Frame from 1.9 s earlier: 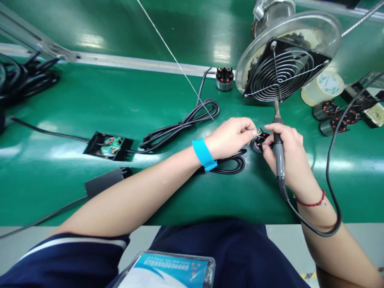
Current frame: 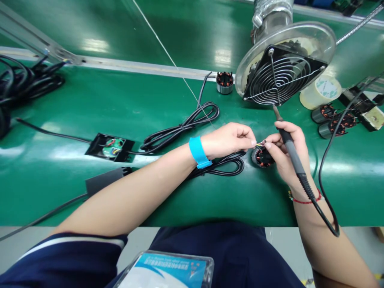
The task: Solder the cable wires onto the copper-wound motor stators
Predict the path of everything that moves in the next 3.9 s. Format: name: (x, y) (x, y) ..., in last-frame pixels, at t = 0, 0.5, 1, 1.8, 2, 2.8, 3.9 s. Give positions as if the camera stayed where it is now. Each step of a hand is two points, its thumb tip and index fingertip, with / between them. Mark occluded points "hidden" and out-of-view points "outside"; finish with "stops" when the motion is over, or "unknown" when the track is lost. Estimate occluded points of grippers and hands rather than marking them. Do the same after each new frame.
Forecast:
soldering iron: (289, 144) (281, 151) (281, 147) (289, 144) (279, 149) (286, 149) (301, 145)
left hand: (256, 144)/(253, 147) (259, 147)/(255, 149) (251, 140)/(250, 144) (255, 141)/(252, 145) (256, 143)/(253, 147) (255, 141)/(251, 143) (249, 129)/(244, 134)
right hand: (264, 144)/(274, 125) (263, 150)/(263, 129) (263, 149)/(267, 128) (266, 146)/(276, 123) (263, 151)/(261, 131) (264, 150)/(270, 131) (276, 143)/(291, 122)

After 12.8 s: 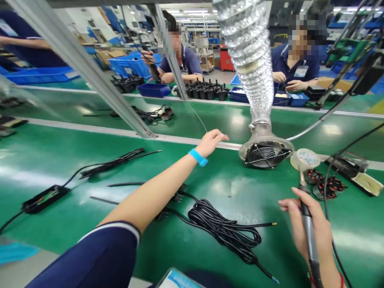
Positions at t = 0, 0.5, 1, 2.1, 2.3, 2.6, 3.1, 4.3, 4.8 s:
soldering iron: (308, 224) (282, 214) (278, 207) (281, 212) (270, 209) (267, 209) (269, 211) (293, 207) (298, 221)
copper-wound motor stator: hidden (324, 194) (324, 194) (259, 203) (258, 203) (256, 203) (258, 203) (267, 202) (267, 202)
black cable with open circuit box: (222, 220) (222, 220) (222, 220) (222, 220) (222, 220) (222, 220) (222, 220) (234, 233) (238, 226)
solder wire: (198, 117) (213, 150) (201, 144) (181, 140) (191, 138) (194, 147) (192, 149) (198, 153) (198, 153)
left hand: (225, 136)/(225, 143) (256, 208)/(248, 211) (248, 194)/(245, 201) (252, 190)/(246, 195) (249, 195)/(249, 199) (259, 191)/(250, 193) (259, 187)/(250, 193) (246, 235)/(246, 228) (244, 217)/(247, 220)
right hand: (289, 204)/(290, 191) (267, 207)/(268, 194) (275, 204)/(268, 193) (267, 214)/(266, 201) (259, 212)/(261, 194) (254, 211)/(256, 195) (256, 209)/(258, 194) (278, 208)/(283, 187) (275, 211)/(288, 195)

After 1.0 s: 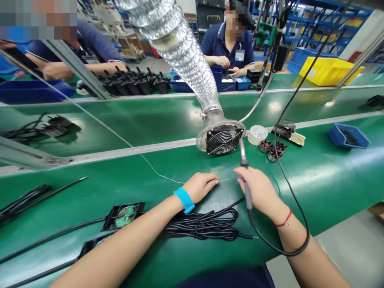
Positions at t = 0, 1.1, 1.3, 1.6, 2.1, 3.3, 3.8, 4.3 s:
soldering iron: (246, 180) (248, 183) (240, 184) (238, 186) (239, 187) (256, 175) (259, 184) (258, 182)
copper-wound motor stator: (273, 155) (228, 184) (228, 184) (226, 185) (228, 184) (236, 180) stops
black cable with open circuit box: (204, 220) (204, 220) (204, 220) (204, 220) (204, 220) (215, 220) (214, 213) (215, 209)
solder wire: (133, 148) (100, 152) (116, 144) (125, 154) (126, 159) (142, 160) stops
left hand: (219, 181)/(218, 188) (221, 176)/(217, 183) (219, 181)/(220, 185) (226, 174)/(220, 179) (226, 171)/(220, 179) (226, 216)/(225, 211) (219, 202)/(224, 204) (222, 199)/(227, 201)
right hand: (243, 179)/(235, 172) (238, 190)/(235, 180) (232, 191)/(230, 176) (228, 192)/(226, 178) (229, 190)/(227, 177) (246, 181)/(245, 162) (242, 185)/(247, 167) (239, 189)/(244, 175)

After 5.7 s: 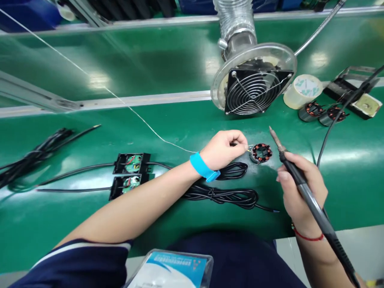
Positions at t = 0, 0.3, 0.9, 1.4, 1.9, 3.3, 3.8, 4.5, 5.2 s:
soldering iron: (298, 178) (302, 191) (299, 193) (303, 194) hidden (277, 152) (270, 152) (279, 154) (294, 199)
left hand: (245, 148)/(245, 150) (245, 148)/(245, 150) (245, 146)/(245, 149) (245, 146)/(246, 148) (246, 145)/(247, 147) (249, 141)/(249, 144) stops
right hand: (280, 173)/(288, 154) (279, 180)/(280, 168) (277, 182)/(277, 169) (277, 182)/(282, 166) unknown

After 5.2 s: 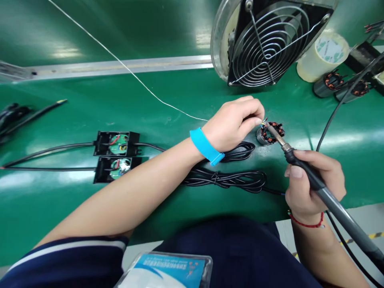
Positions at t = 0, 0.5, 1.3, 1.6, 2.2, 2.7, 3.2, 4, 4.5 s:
soldering iron: (317, 184) (314, 184) (328, 163) (297, 137) (293, 134) (293, 133) (292, 137) (289, 140) (287, 131)
right hand: (289, 166)/(298, 150) (288, 168)/(296, 152) (297, 142)/(315, 110) (271, 131)/(282, 99) (270, 135)/(284, 106) (268, 136)/(285, 106) (268, 132)/(285, 105) (272, 137)/(280, 108) (266, 127)/(277, 102)

